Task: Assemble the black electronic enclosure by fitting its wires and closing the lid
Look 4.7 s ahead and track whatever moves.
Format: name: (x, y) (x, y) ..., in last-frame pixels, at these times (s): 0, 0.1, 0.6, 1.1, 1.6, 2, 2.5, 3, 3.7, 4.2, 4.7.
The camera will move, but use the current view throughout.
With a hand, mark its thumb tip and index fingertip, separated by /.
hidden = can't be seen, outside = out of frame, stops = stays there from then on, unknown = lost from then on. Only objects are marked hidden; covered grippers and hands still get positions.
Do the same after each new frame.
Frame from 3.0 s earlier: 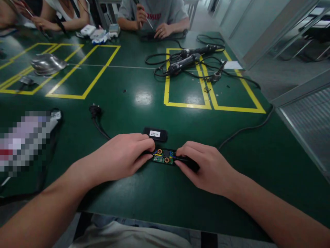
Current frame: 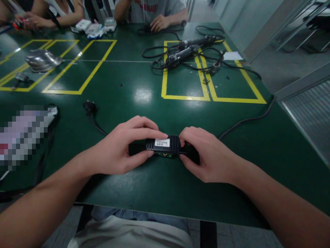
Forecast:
black enclosure lid with white label: (163, 143) (162, 149) (162, 137) (156, 130) (156, 130) (156, 130) (158, 129) (163, 148) (162, 151) (154, 128) (154, 131)
left hand: (151, 149)/(167, 140) (151, 153)/(166, 150) (154, 142)/(159, 131) (150, 147)/(148, 147) (149, 147)/(148, 150) (149, 148)/(148, 153) (151, 136)/(159, 127) (154, 153)/(165, 147) (157, 155)/(165, 139) (151, 135)/(155, 122) (147, 151)/(146, 153)
right hand: (183, 156)/(183, 151) (183, 156)/(184, 152) (182, 157)/(183, 152) (180, 158)/(182, 156) (179, 152)/(179, 154) (183, 153)/(183, 155) (184, 154)/(180, 146) (181, 156)/(176, 142) (181, 154)/(180, 148) (181, 155)/(183, 150) (180, 154)/(179, 155)

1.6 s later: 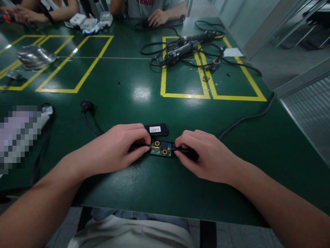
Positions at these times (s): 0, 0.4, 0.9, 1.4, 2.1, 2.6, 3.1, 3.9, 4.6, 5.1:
black enclosure lid with white label: (156, 130) (156, 130) (158, 128) (162, 148) (161, 150) (153, 127) (153, 130) (153, 130) (163, 147) (163, 148)
left hand: (148, 147)/(148, 150) (148, 148)/(147, 153) (150, 136)/(159, 126) (153, 153)/(164, 147) (157, 155)/(164, 139) (150, 134)/(154, 122) (146, 151)/(145, 153) (149, 143)/(151, 145) (156, 154)/(168, 148) (156, 156)/(168, 143)
right hand: (178, 151)/(178, 154) (182, 153)/(183, 154) (184, 154)/(179, 146) (181, 155)/(176, 142) (181, 154)/(180, 147) (181, 155)/(182, 150) (180, 153)/(178, 154) (182, 152)/(182, 154) (182, 155)/(180, 145) (183, 155)/(180, 147)

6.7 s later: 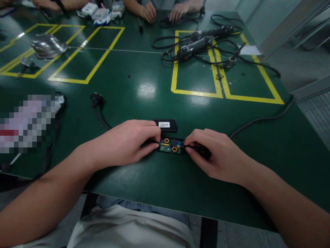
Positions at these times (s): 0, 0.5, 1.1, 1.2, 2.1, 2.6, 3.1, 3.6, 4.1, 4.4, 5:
black enclosure lid with white label: (165, 125) (165, 125) (173, 140) (172, 144) (172, 145) (172, 144) (164, 124) stops
left hand: (156, 145)/(154, 148) (155, 126)/(167, 125) (162, 145)/(173, 134) (161, 149)/(173, 142) (161, 149)/(173, 142) (161, 150)/(173, 143) (155, 131)/(156, 124) (153, 144)/(152, 145) (154, 142)/(155, 146) (151, 142)/(152, 147) (157, 130)/(165, 123)
right hand: (190, 148)/(187, 151) (189, 147)/(187, 150) (192, 151)/(195, 150) (192, 152)/(195, 149) (191, 153)/(194, 150) (190, 153)/(192, 149) (190, 151)/(193, 149) (187, 148)/(186, 149) (191, 149)/(189, 151) (191, 151)/(190, 152) (193, 152)/(191, 149)

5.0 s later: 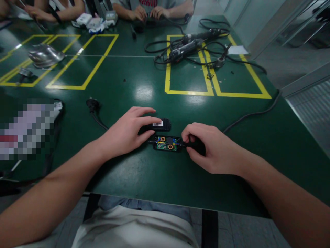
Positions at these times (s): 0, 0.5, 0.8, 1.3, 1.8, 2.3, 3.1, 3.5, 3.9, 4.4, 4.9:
black enclosure lid with white label: (158, 124) (168, 142) (167, 142) (168, 142) (168, 142) (168, 142) (160, 124) (160, 124) (160, 124) (161, 124) (168, 141)
left hand: (153, 130)/(162, 123) (159, 149)/(172, 142) (159, 148)/(171, 142) (158, 148)/(171, 141) (159, 149)/(171, 142) (159, 148)/(171, 141) (154, 139)/(151, 139) (154, 139)/(151, 142) (155, 139)/(154, 143) (156, 130)/(162, 119) (161, 147)/(172, 141)
right hand: (189, 149)/(187, 146) (188, 149)/(193, 146) (187, 149)/(193, 146) (187, 149)/(191, 147) (185, 148)/(188, 147) (185, 146)/(187, 147) (181, 146)/(181, 146) (183, 144)/(182, 145) (186, 145)/(186, 146) (190, 143)/(187, 141) (190, 141)/(188, 141)

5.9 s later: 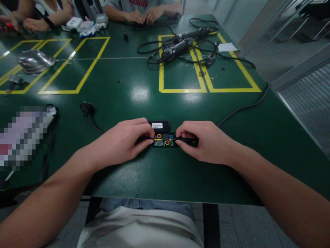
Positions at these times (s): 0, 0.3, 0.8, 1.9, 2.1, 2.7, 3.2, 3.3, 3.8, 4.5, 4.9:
black enclosure lid with white label: (158, 126) (158, 126) (158, 126) (165, 139) stops
left hand: (152, 139)/(151, 141) (152, 139)/(151, 141) (151, 131)/(160, 127) (156, 146)/(165, 142) stops
right hand: (178, 142)/(178, 141) (180, 140)/(180, 141) (183, 141)/(183, 143) (183, 145)/(185, 143) (183, 145)/(185, 143) (185, 145)/(186, 144) stops

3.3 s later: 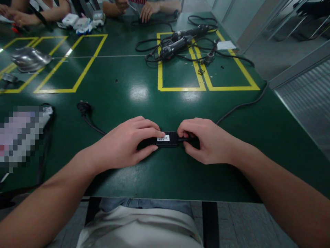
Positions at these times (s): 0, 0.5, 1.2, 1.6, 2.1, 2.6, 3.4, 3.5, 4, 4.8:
black enclosure lid with white label: (164, 138) (164, 138) (164, 139) (164, 138) (160, 126) (155, 122) stops
left hand: (156, 146)/(164, 140) (156, 146)/(165, 141) (156, 146)/(164, 140) (156, 146)/(165, 141) (153, 134)/(158, 118) (149, 130)/(152, 123) (149, 143)/(145, 142) (149, 142)/(146, 143) (150, 139)/(148, 141) (152, 130)/(158, 124)
right hand: (185, 144)/(185, 142) (185, 144)/(186, 143) (185, 144)/(186, 144) (185, 144)/(186, 144) (186, 144)/(186, 144) (185, 145)/(186, 145) (178, 144)/(179, 141) (178, 142)/(177, 141) (182, 141)/(179, 141) (183, 142)/(184, 144)

